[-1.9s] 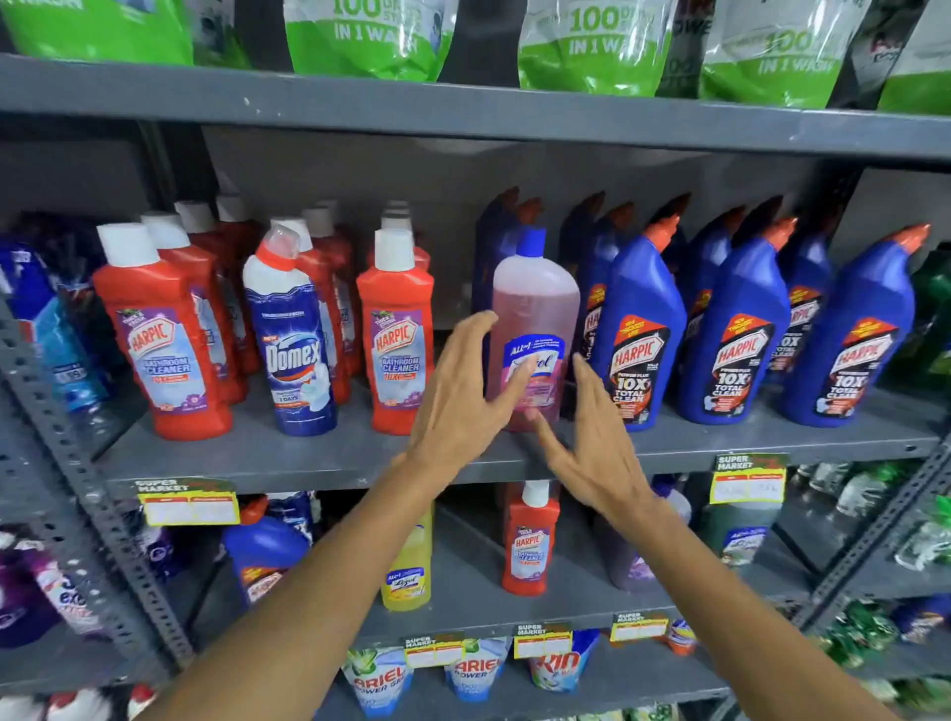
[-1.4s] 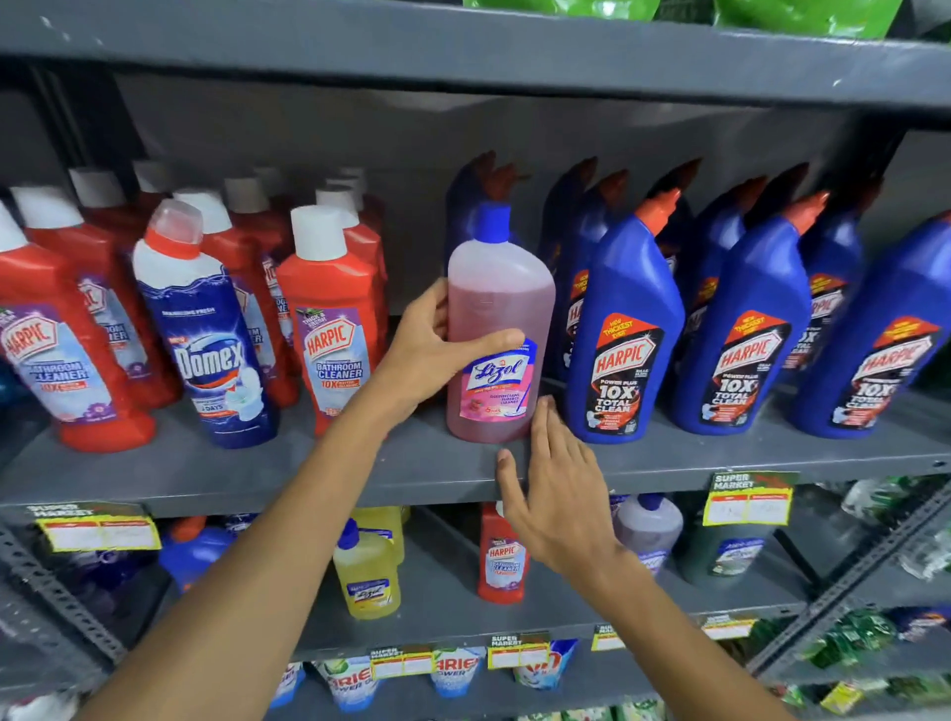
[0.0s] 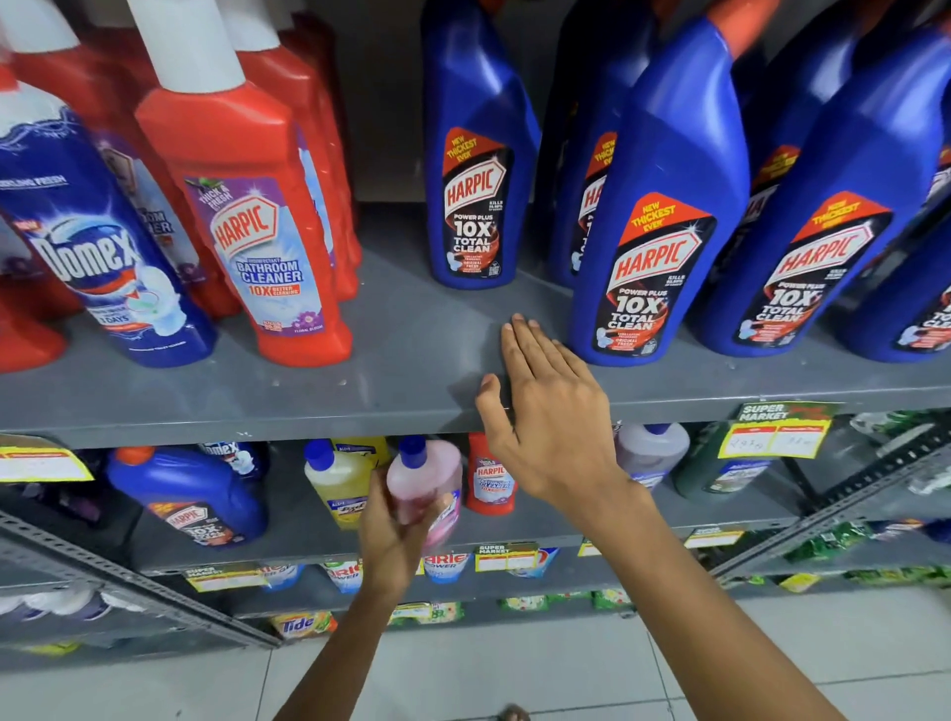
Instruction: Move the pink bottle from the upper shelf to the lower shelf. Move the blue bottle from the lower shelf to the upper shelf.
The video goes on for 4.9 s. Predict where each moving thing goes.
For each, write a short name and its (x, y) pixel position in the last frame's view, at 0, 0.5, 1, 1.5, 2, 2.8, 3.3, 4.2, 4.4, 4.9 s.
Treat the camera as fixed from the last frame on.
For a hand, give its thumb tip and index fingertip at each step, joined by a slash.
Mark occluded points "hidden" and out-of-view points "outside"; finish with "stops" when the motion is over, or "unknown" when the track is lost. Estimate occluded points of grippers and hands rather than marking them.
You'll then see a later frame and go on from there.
pink Lizol bottle with blue cap: (426, 492) (430, 481) (433, 475) stops
blue Harpic bottle with orange cap: (190, 498) (190, 498) (190, 498) (190, 498) (190, 498) (183, 502) (188, 555) (435, 227) (444, 217) (466, 199)
left hand: (443, 508)/(411, 468) (442, 509)/(404, 460) (438, 495)/(402, 452) (428, 559)/(402, 535) (207, 558)/(166, 557) (202, 543)/(190, 512) (230, 603)/(212, 560) (444, 311)/(400, 235) (449, 297)/(411, 222) (464, 275)/(426, 209)
right hand: (494, 378)/(516, 329) (498, 371)/(518, 326) (504, 368)/(519, 327) (481, 390)/(492, 340) (271, 549)/(289, 506) (272, 540)/(291, 503) (314, 550)/(306, 504) (530, 382)/(534, 346) stops

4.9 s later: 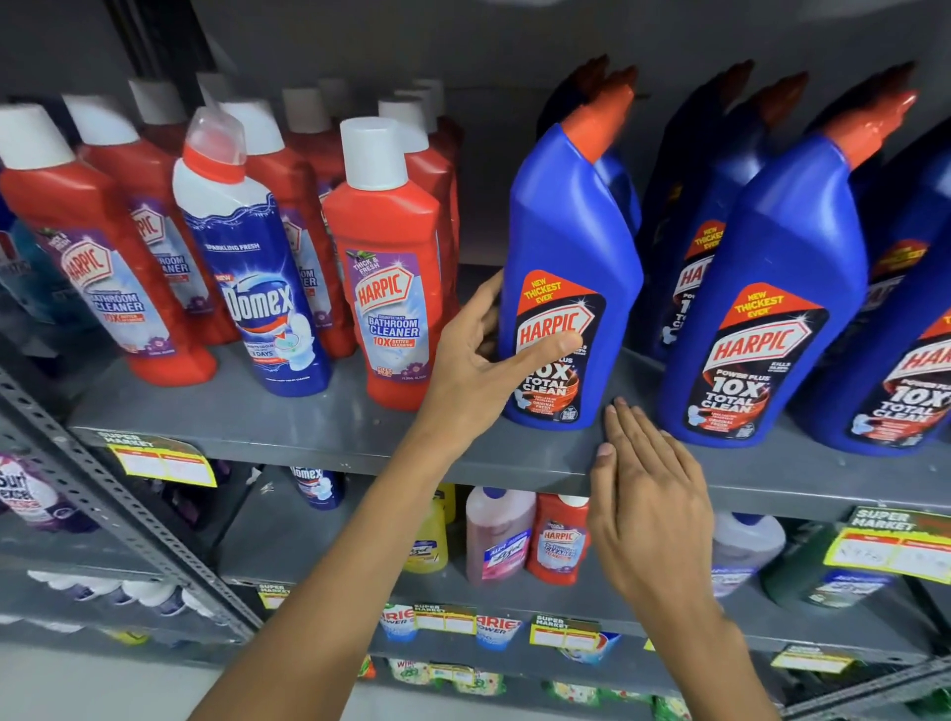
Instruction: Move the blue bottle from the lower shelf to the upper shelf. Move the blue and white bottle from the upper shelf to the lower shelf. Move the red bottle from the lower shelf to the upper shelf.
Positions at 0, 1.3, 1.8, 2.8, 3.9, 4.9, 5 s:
blue and white Domex bottle: (253, 268) (253, 268) (245, 280) (271, 519) (283, 513) stops
left hand: (562, 343)/(531, 281) (247, 320)/(203, 309) (249, 355)/(230, 299) (268, 559)/(269, 522) (280, 600)/(266, 562) (596, 553)/(554, 524) (587, 542)/(551, 527)
right hand: (613, 449)/(620, 412) (301, 442)/(332, 388) (313, 433)/(337, 392) (314, 428)/(336, 390) (320, 457)/(335, 407) (598, 605)/(616, 565) (596, 606)/(614, 567)

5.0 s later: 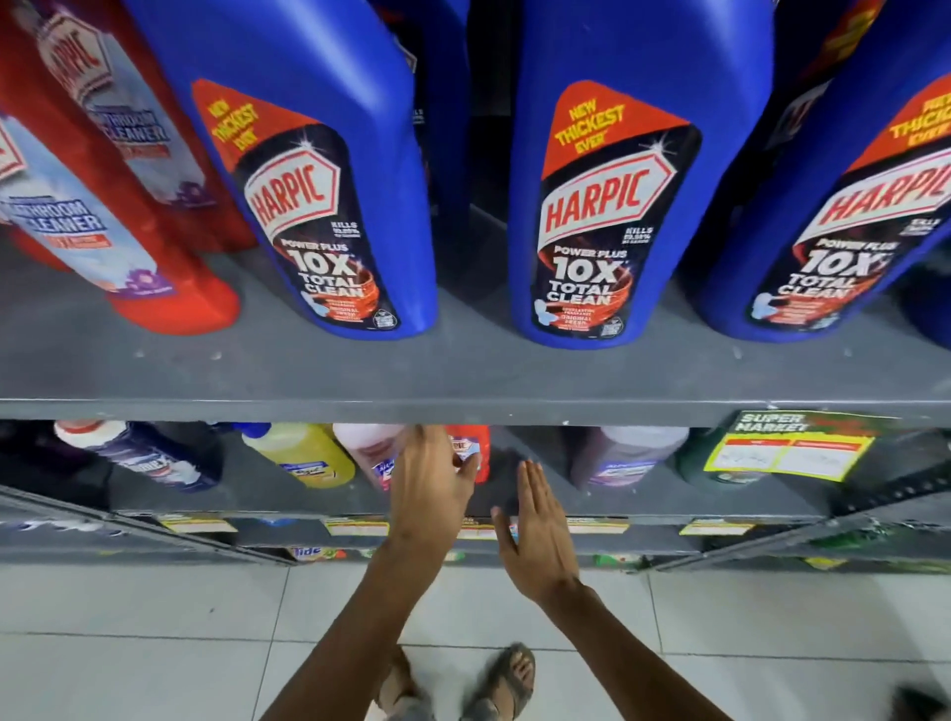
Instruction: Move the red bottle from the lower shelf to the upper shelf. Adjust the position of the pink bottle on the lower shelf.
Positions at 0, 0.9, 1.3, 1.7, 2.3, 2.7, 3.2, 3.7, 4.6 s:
pink Lizol bottle with blue cap: (370, 452) (370, 452) (370, 452) (370, 452) (370, 452) (370, 452) (370, 452) (370, 452) (456, 455)
red Harpic bottle with white cap: (468, 452) (428, 487) (134, 451) outside outside outside outside stops
left hand: (474, 454)/(438, 439) (432, 514)/(403, 454) (71, 506)/(11, 395) outside outside outside outside (355, 517)/(328, 462) (447, 485)/(438, 436)
right hand: (500, 506)/(525, 465) (479, 510)/(489, 466) (353, 495)/(346, 437) (98, 443)/(88, 380) (59, 398)/(91, 338) (64, 396)/(90, 339) (72, 460)/(64, 392) (453, 517)/(477, 475) (516, 504)/(530, 473)

